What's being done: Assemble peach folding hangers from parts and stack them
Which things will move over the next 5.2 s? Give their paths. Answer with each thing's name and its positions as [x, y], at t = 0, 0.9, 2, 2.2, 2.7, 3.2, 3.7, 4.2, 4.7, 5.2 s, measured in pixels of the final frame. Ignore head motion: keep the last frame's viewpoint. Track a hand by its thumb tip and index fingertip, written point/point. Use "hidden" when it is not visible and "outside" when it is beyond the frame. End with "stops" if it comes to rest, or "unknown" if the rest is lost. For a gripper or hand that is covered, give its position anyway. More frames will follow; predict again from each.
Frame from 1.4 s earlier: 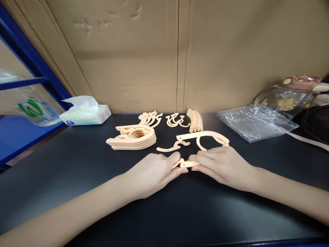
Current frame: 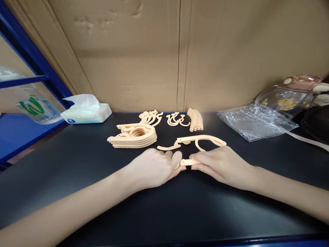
peach folding hanger: [206, 147] [206, 145] [205, 148] [205, 148] [205, 149] [205, 149] [199, 152] [200, 146] stops
peach hanger end piece: [178, 165] [175, 160] [179, 165] [180, 165] [175, 168] [175, 171] [175, 173] [159, 145] [177, 137] [182, 142]
left hand: [182, 167]/[170, 166] [184, 164]/[168, 170] [182, 168]/[169, 166] [180, 167]/[170, 166] [180, 170]/[170, 171] [179, 171]/[172, 173] [179, 172]/[174, 175] [177, 171]/[181, 171] [170, 154]/[181, 155] [178, 163]/[183, 156]
right hand: [195, 166]/[198, 168] [194, 167]/[193, 161] [194, 168]/[196, 169] [194, 167]/[197, 168] [194, 170]/[194, 168] [194, 170]/[195, 170] [207, 147]/[205, 148] [204, 137]/[197, 137] [206, 132]/[200, 128] [202, 136]/[200, 129]

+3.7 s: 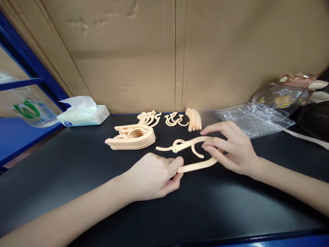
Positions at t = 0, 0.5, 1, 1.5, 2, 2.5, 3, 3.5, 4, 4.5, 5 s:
peach folding hanger: [198, 152] [198, 146] [198, 145] [197, 147] [198, 147] [197, 146] [188, 152] [187, 156] [179, 159] [173, 161] [174, 161]
peach hanger end piece: [174, 174] [157, 146] [176, 138] [180, 142] [188, 153] [187, 158] [179, 156] [180, 151] [173, 147] [179, 150] [179, 149]
peach hanger end piece: [171, 146] [171, 146] [171, 146] [171, 146] [171, 146] [171, 146] hidden hidden hidden [194, 147] [213, 157]
left hand: [178, 173]/[174, 175] [176, 172]/[180, 172] [168, 155]/[180, 156] [177, 163]/[182, 156] [174, 165]/[187, 157] [170, 165]/[186, 162] [170, 151]/[173, 155] [170, 151]/[173, 149] [173, 156]/[173, 145] [168, 150]/[173, 148] [169, 155]/[173, 157]
right hand: [205, 146]/[203, 148] [203, 137]/[195, 137] [205, 131]/[198, 128] [200, 135]/[198, 129] [200, 137]/[196, 132] [198, 142]/[194, 135] [196, 155]/[189, 150] [195, 163]/[190, 156] [194, 173]/[181, 154] [201, 145]/[193, 139] [207, 142]/[205, 148]

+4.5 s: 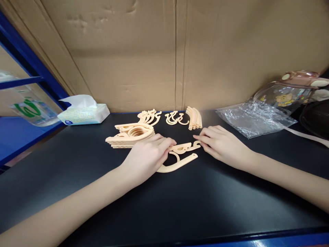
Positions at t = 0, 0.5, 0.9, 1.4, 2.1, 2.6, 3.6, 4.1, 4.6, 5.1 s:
peach folding hanger: [174, 159] [175, 159] [174, 158] [180, 156] [178, 151] [179, 152] [181, 154] [181, 154] [181, 154] [177, 161]
peach hanger end piece: [194, 145] [214, 155] [203, 140] [210, 145] [200, 149] [201, 152] [200, 159] [203, 160] [203, 161] [206, 167]
left hand: [168, 149]/[173, 146] [169, 153]/[173, 155] [168, 153]/[175, 158] [184, 170]/[184, 165] [178, 158]/[181, 160] [180, 160]/[182, 161] [182, 165]/[180, 167] [183, 166]/[180, 166] [183, 167]/[181, 167] [180, 159]/[179, 155]
right hand: [201, 143]/[193, 137] [207, 141]/[205, 146] [196, 163]/[198, 162] [200, 142]/[210, 142] [201, 149]/[204, 158] [194, 157]/[204, 161] [195, 163]/[204, 159] [196, 162]/[205, 161] [196, 162]/[205, 160] [200, 169]/[204, 168]

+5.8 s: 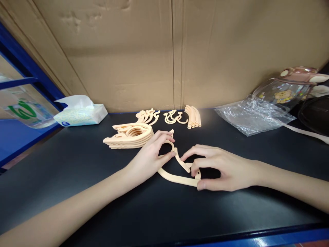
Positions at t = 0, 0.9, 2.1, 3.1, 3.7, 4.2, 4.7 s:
peach folding hanger: [175, 163] [182, 154] [186, 157] [185, 147] [179, 139] [130, 126] [131, 129]
peach hanger end piece: [186, 165] [193, 147] [174, 159] [172, 153] [165, 146] hidden hidden
left hand: [175, 151]/[176, 145] [171, 151]/[182, 143] [181, 166]/[183, 141] [182, 164]/[180, 137] [172, 153]/[178, 126] [125, 135]/[129, 118] [126, 136]/[131, 120]
right hand: [199, 184]/[197, 181] [202, 140]/[192, 142] [192, 166]/[184, 149] [195, 141]/[198, 149] [204, 128]/[195, 143] [194, 162]/[183, 151] [195, 162]/[183, 151]

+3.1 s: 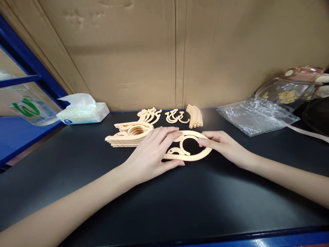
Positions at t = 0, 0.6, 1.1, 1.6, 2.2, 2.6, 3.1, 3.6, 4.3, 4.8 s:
peach folding hanger: [186, 146] [181, 138] [132, 124] [133, 128] [133, 128] [133, 128] [133, 128] [130, 128] stops
peach hanger end piece: [174, 152] [167, 145] hidden hidden hidden hidden hidden hidden hidden hidden
left hand: [183, 163]/[182, 136] [174, 151]/[180, 125] [127, 133]/[131, 116] [128, 135]/[132, 118] [129, 135]/[133, 119] [129, 136]/[133, 119] [128, 136]/[133, 118] [177, 164]/[182, 135] [186, 155]/[180, 136] unknown
right hand: [197, 140]/[199, 148] [206, 127]/[196, 143] [196, 161]/[184, 150] [196, 161]/[184, 150] [196, 161]/[184, 150] [196, 161]/[184, 150] [196, 161]/[184, 150] [195, 161]/[185, 147] [198, 142]/[193, 136] [193, 107]/[199, 106]

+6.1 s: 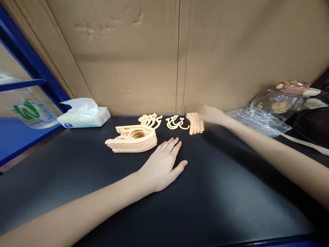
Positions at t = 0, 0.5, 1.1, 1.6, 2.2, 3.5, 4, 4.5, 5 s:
pair of curved peach hanger arms: [200, 121] [203, 130] [206, 145] [197, 155] [199, 168] [198, 175] stops
peach hanger hook: hidden hidden hidden hidden hidden [174, 119] [201, 148] stops
left hand: [186, 162]/[182, 144] [186, 162]/[181, 144] [186, 158]/[178, 131] [179, 159]/[184, 154] [186, 168]/[184, 166] [190, 168]/[181, 154] [145, 114]/[136, 116] [147, 121]/[140, 120] [148, 119]/[141, 121]

